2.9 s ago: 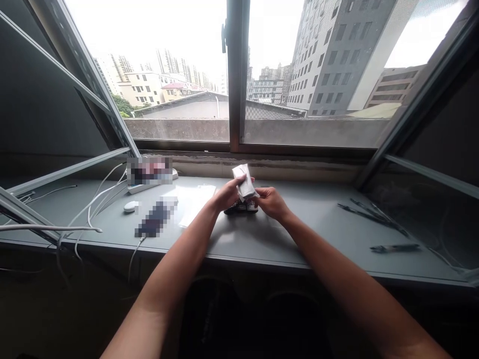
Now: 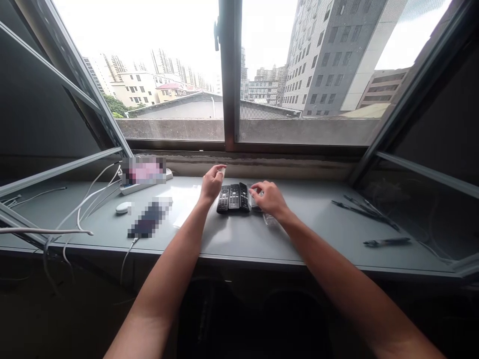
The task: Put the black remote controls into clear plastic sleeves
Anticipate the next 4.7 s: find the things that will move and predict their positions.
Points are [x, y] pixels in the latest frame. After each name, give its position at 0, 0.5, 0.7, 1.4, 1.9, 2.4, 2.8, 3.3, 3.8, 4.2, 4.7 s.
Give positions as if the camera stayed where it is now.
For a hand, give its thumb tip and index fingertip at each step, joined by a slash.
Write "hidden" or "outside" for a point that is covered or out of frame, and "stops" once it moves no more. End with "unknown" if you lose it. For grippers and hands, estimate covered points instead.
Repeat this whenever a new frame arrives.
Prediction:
clear plastic sleeve: [220, 177] [233, 180] [234, 181] [234, 176] [231, 178] [228, 177] stops
left hand: [223, 173]/[226, 168] [232, 169]/[233, 160] [233, 170]/[235, 160] [213, 167]/[220, 167] [239, 179]/[245, 182] [234, 175]/[234, 176] [233, 174]/[232, 174] [237, 176]/[237, 175] [235, 173]/[239, 172] [229, 171]/[233, 171] [227, 171]/[232, 170]
right hand: [251, 190]/[251, 189] [239, 194]/[237, 184] [240, 192]/[241, 177] [245, 185]/[248, 186] [250, 188]/[242, 186] [252, 185]/[243, 179] [252, 186]/[241, 181] [248, 189]/[240, 180] [244, 192]/[239, 186] [244, 192]/[239, 183] [243, 190]/[240, 181]

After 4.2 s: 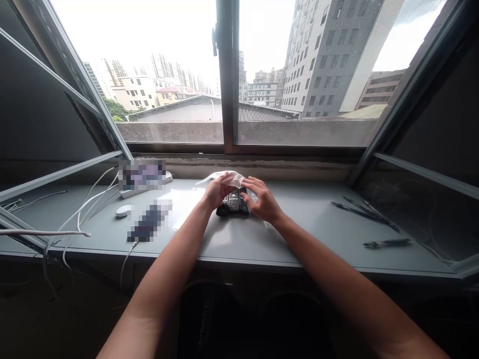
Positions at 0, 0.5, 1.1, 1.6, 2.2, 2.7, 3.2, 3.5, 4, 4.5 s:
left hand: [229, 173]/[233, 173] [226, 173]/[232, 172] [222, 172]/[231, 171] [223, 170]/[231, 170] [224, 170]/[229, 169] [215, 169]/[224, 168] [213, 166]/[222, 167] [225, 170]/[230, 170] [227, 171]/[228, 176] [225, 169]/[226, 174]
right hand: [243, 194]/[238, 185] [243, 191]/[239, 183] [245, 186]/[238, 183] [247, 185]/[238, 183] [249, 183]/[237, 179] [246, 188]/[237, 181] [248, 186]/[237, 180] [256, 178]/[242, 177] [254, 181]/[237, 183] [252, 181]/[238, 179]

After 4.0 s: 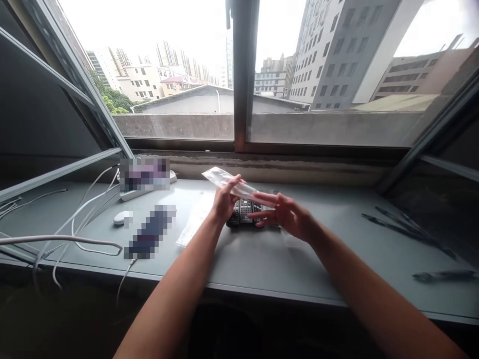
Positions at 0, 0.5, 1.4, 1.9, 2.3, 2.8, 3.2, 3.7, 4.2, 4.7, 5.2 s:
black remote control: [257, 213] [257, 213] [257, 213] [258, 207] [257, 204] [270, 194] [274, 189] [277, 187] [281, 193] [275, 192] [273, 195]
left hand: [240, 177]/[240, 182] [238, 175]/[238, 179] [220, 170]/[227, 171] unknown
right hand: [278, 194]/[254, 193] [274, 192]/[254, 187] [257, 230]/[250, 207] [257, 221]/[251, 207] [256, 214]/[249, 203] [275, 187]/[273, 189] [274, 198]/[271, 189] [281, 184]/[270, 187] [282, 185]/[270, 187] [267, 202]/[266, 192] [274, 189]/[269, 195]

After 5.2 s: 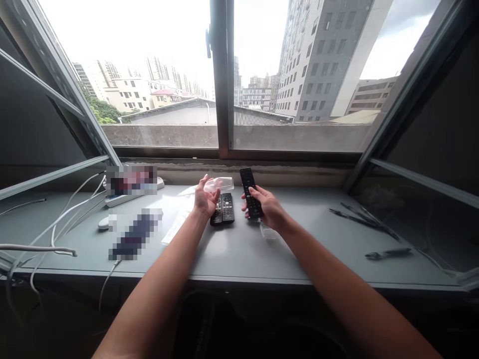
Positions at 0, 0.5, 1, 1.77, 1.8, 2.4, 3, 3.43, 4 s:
clear plastic sleeve: [216, 184] [217, 185] [217, 185] [216, 184] [216, 184] [206, 183] [209, 179] [214, 181] [211, 183]
black remote control: [251, 192] [261, 191] [255, 191] [250, 193] [251, 189] [240, 203] [246, 197] stops
left hand: [208, 175]/[212, 177] [208, 175]/[212, 177] [208, 175]/[212, 178] [207, 175]/[210, 177] [207, 175]/[210, 177] [215, 173]/[216, 175] [231, 180]/[229, 179] [231, 179]/[235, 180] [230, 178]/[233, 178]
right hand: [250, 187]/[248, 193] [260, 182]/[254, 187] [258, 183]/[252, 188] [244, 198]/[243, 190] [244, 196]/[244, 191] [241, 200]/[235, 197] [246, 194]/[244, 190] [245, 193]/[244, 186] [242, 198]/[241, 192]

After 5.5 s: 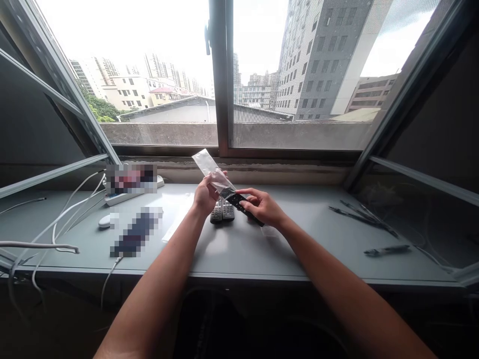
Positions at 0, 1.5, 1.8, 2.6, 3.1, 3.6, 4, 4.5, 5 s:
clear plastic sleeve: [214, 174] [213, 173] [216, 175] [219, 183] [228, 181] [226, 188] [228, 186] [229, 182] [228, 182]
black remote control: [239, 201] [227, 185] [225, 182] [221, 185] [228, 181] [226, 188] [227, 185] stops
left hand: [213, 172]/[221, 171] [218, 172]/[218, 170] [221, 173]/[223, 172] [215, 175]/[218, 167] [230, 179]/[232, 175] [219, 177]/[227, 172] [220, 175]/[226, 174] [228, 176]/[234, 175] [225, 174]/[230, 173]
right hand: [241, 203]/[235, 193] [240, 198]/[242, 191] [240, 201]/[240, 190] [239, 202]/[242, 196] [239, 198]/[242, 191] [237, 205]/[238, 195] [241, 200]/[241, 189] [236, 204]/[237, 197] [236, 207]/[239, 213]

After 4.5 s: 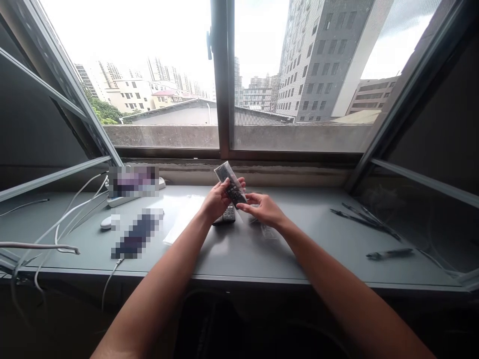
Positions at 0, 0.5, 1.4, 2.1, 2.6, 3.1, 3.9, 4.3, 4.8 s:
clear plastic sleeve: [231, 184] [230, 184] [238, 187] [240, 188] [235, 185] [247, 199] [240, 206] stops
black remote control: [231, 185] [230, 185] [238, 189] [239, 189] [235, 186] [247, 201] [240, 208] stops
black remote control: [219, 219] [219, 219] [219, 219] [219, 219] [219, 219] [219, 219] [217, 212] [213, 208] [214, 211]
left hand: [229, 179]/[235, 177] [227, 176]/[231, 175] [238, 184]/[245, 187] [242, 188]/[247, 187] [240, 188]/[241, 185] [225, 180]/[228, 185] [220, 194]/[214, 202] [209, 201]/[210, 192] [225, 182]/[224, 175]
right hand: [237, 206]/[238, 199] [237, 209]/[240, 215] [242, 206]/[237, 209] [250, 190]/[249, 193] [241, 203]/[243, 191] [247, 199]/[244, 198] [243, 206]/[242, 205] stops

